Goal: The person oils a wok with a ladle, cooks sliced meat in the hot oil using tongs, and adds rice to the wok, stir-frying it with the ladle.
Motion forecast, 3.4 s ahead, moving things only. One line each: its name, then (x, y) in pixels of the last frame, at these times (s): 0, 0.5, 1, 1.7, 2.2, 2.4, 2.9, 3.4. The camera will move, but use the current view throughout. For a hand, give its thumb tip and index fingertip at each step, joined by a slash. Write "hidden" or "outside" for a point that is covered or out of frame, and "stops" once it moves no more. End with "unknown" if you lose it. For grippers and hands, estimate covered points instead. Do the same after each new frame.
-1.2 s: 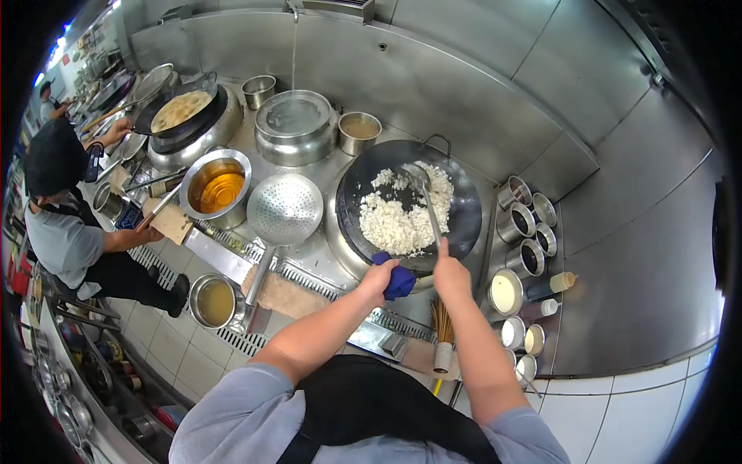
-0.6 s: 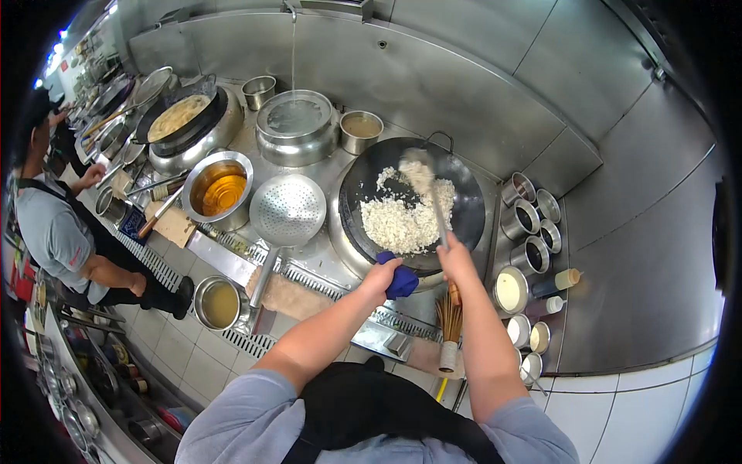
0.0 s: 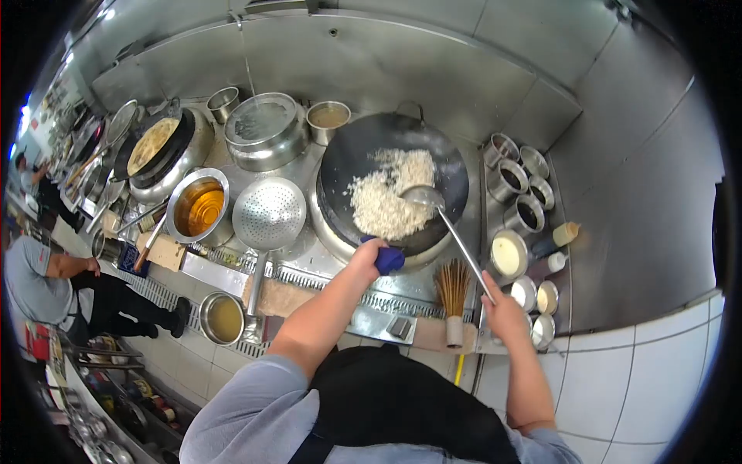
black wok: (393, 183) (384, 212) (392, 200) (387, 187) stops
metal ladle with wooden handle: (459, 241) (443, 228) (434, 235) (410, 225) (417, 216) (408, 230) (419, 225) (409, 228)
blue cloth: (387, 258) (373, 316) (378, 285) (389, 259) (380, 279) (379, 276) (378, 274) (389, 260)
white rice: (391, 196) (398, 171) (391, 191) (372, 192) (366, 193) (370, 194) stops
left hand: (385, 245)/(387, 247) (376, 294)/(378, 285) (377, 275)/(381, 273) (384, 245)/(385, 244) (379, 256)/(381, 261) (369, 247)/(380, 258) (363, 243)/(380, 255) (383, 239)/(388, 244)
right hand: (490, 303)/(489, 274) (472, 286)/(474, 257) (464, 285)/(464, 262) (418, 260)/(423, 241) (425, 259)/(429, 235) (425, 269)/(425, 251) (426, 262)/(430, 242) (422, 268)/(423, 245)

